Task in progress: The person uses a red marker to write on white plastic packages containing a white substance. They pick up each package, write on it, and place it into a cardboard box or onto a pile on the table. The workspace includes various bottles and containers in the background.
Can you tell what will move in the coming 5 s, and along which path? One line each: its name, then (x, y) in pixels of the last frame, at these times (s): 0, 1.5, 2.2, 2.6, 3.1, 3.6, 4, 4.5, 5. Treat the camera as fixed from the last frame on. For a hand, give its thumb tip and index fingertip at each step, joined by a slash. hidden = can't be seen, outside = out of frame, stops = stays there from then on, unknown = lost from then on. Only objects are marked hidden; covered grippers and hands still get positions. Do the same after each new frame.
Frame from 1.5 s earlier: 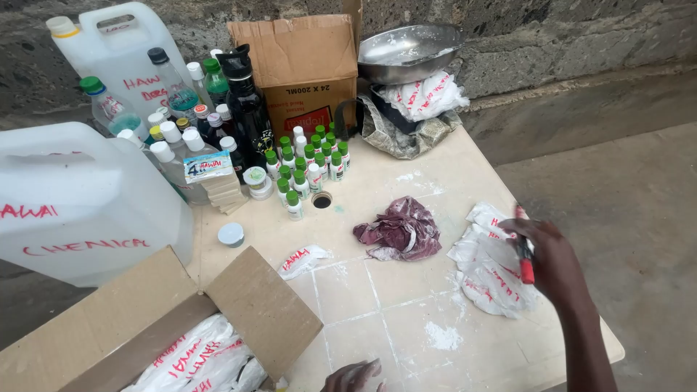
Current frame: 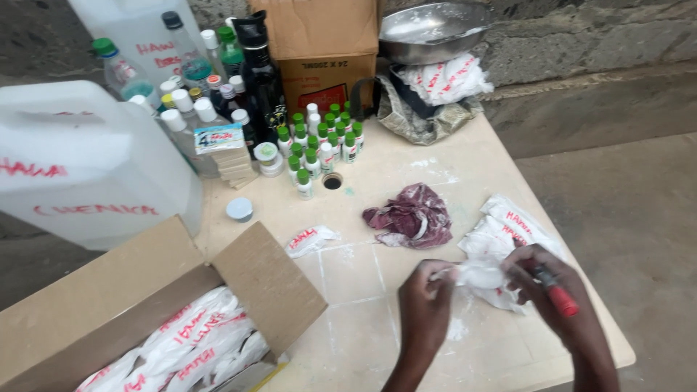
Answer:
red marker: (548, 282) (421, 319) (408, 331) (409, 321) (407, 354) (426, 350) (406, 327) (413, 335) (404, 348)
small white plastic package: (479, 274) (383, 324) (383, 333) (384, 329) (385, 326) (380, 323) (377, 327) stops
left hand: (454, 270)/(454, 268) (369, 321)/(370, 322) (371, 323)/(369, 327) (373, 322)/(367, 329) (371, 331)/(374, 318) (375, 332)/(369, 333) (375, 333)/(366, 333) (372, 334)/(362, 330) (367, 343)/(362, 334)
right hand: (507, 269)/(506, 270) (399, 310)/(391, 313) (400, 327)/(388, 317) (402, 321)/(391, 310) (396, 341)/(388, 323) (415, 332)/(407, 319) (384, 315)/(392, 303) (396, 317)/(397, 302) (386, 330)/(386, 320)

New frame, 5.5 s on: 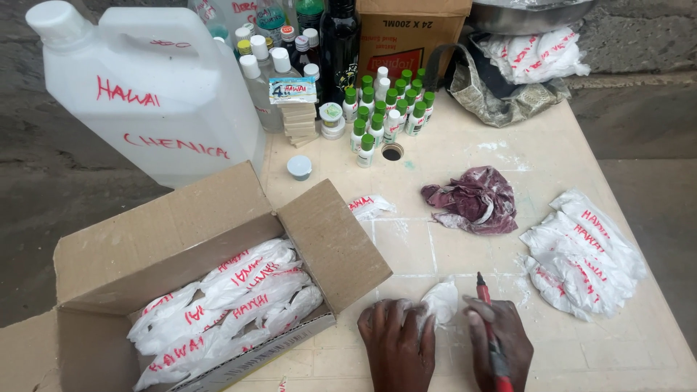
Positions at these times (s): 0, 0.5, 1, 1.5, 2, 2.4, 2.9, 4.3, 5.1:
right hand: (474, 314)/(466, 301) (462, 333)/(462, 323) (465, 342)/(455, 319) (452, 330)/(455, 323) (457, 332)/(458, 325) (459, 331)/(461, 324) (461, 328)/(465, 324) (454, 319)/(455, 311) (463, 315)/(462, 308)

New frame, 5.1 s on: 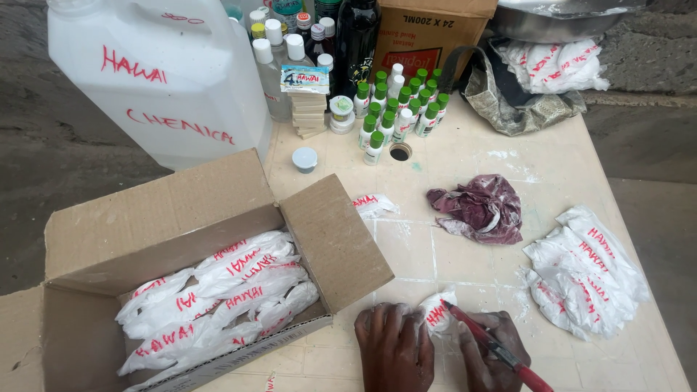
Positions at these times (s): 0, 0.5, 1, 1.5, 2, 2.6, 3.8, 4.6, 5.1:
red marker: (497, 348) (498, 345) (510, 345) (477, 321) (456, 302) (401, 222) (636, 271) (669, 293) (677, 298)
small white plastic package: (436, 310) (437, 311) (438, 313) (434, 316) (416, 291) (367, 214) stops
long white plastic package: (602, 240) (602, 240) (602, 240) (602, 240) (602, 240) (602, 240) (602, 240) (602, 240) (615, 248)
left hand: (422, 324)/(420, 313) (422, 324)/(419, 312) (423, 326)/(421, 313) (426, 339)/(402, 319) (397, 302)/(379, 292) (378, 265)/(377, 247) (414, 332)/(404, 310) (602, 244)/(611, 211) (591, 219)/(596, 220)
right hand: (463, 323)/(463, 316) (463, 322)/(465, 307) (486, 321)/(487, 310) (464, 304)/(461, 282) (446, 295)/(442, 268) (393, 207)/(388, 198) (616, 266)/(625, 244) (643, 289)/(655, 262) (674, 310)/(674, 270)

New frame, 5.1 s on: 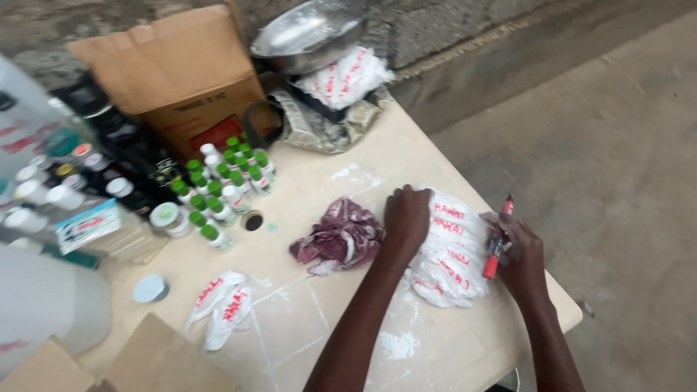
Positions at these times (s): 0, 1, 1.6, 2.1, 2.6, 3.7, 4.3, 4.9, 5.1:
red marker: (499, 238) (523, 235) (490, 262) (358, 323) (356, 347) outside outside (353, 385) (354, 387)
long white plastic package: (452, 211) (462, 214) (422, 251) (324, 356) (307, 361) (297, 364) (287, 371) stops
left hand: (419, 201)/(426, 197) (442, 190)/(428, 203) (386, 229)/(380, 250) (306, 388)/(299, 374) outside outside outside outside outside
right hand: (503, 247)/(484, 217) (499, 222)/(489, 216) (451, 263)/(450, 246) (337, 325)/(349, 326) (334, 332)/(331, 330) (322, 391)/(307, 373) outside/(281, 389) outside/(313, 386) outside/(312, 384)

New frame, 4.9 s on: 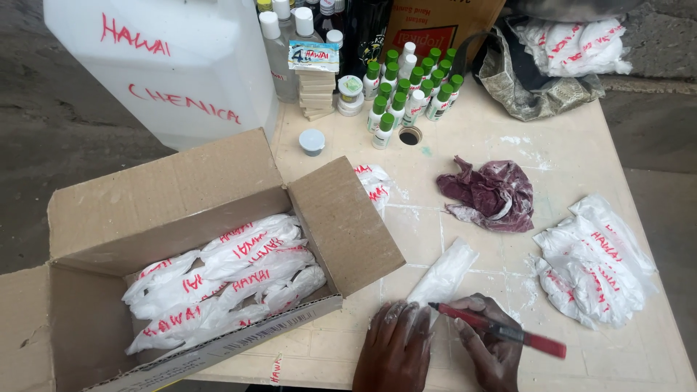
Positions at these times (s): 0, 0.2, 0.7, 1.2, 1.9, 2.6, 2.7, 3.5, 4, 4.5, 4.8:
red marker: (499, 329) (499, 331) (486, 331) (483, 327) (492, 328) (487, 325) (495, 326) (496, 324) (499, 324) (496, 322) (504, 324)
right hand: (457, 319)/(450, 307) (456, 319)/(449, 306) (446, 317)/(438, 307) (446, 313)/(442, 303) (454, 312)/(447, 303) (450, 309)/(444, 299) (455, 310)/(451, 307) (456, 309)/(454, 302) (462, 309)/(457, 305) (457, 303)/(459, 295) (464, 305)/(463, 297)

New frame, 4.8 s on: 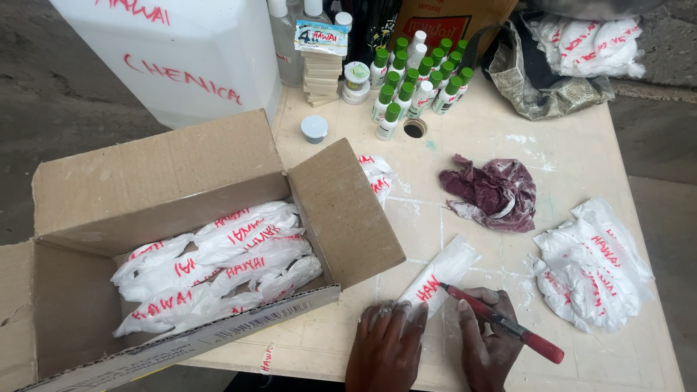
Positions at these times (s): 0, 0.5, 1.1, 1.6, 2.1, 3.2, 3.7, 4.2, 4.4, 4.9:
red marker: (503, 322) (505, 323) (511, 321) (490, 312) (514, 306) (485, 277) (497, 252) (433, 166) (436, 176) (695, 287)
long white plastic package: (439, 277) (437, 275) (438, 278) (437, 278) (437, 284) (444, 290) (436, 244) (392, 174) (391, 177) (400, 181)
left hand: (421, 325)/(423, 306) (421, 323)/(422, 307) (420, 323)/(422, 307) (421, 324)/(422, 308) (424, 318)/(394, 288) (426, 320)/(410, 306) (396, 281)/(390, 274) unknown
right hand: (463, 302)/(462, 294) (467, 305)/(468, 296) (473, 299)/(476, 292) (460, 293)/(463, 281) (505, 275)/(498, 263) (464, 268)/(469, 253) (470, 228)/(475, 217) (417, 153)/(420, 145) (428, 175)/(426, 155) (693, 262)/(670, 255)

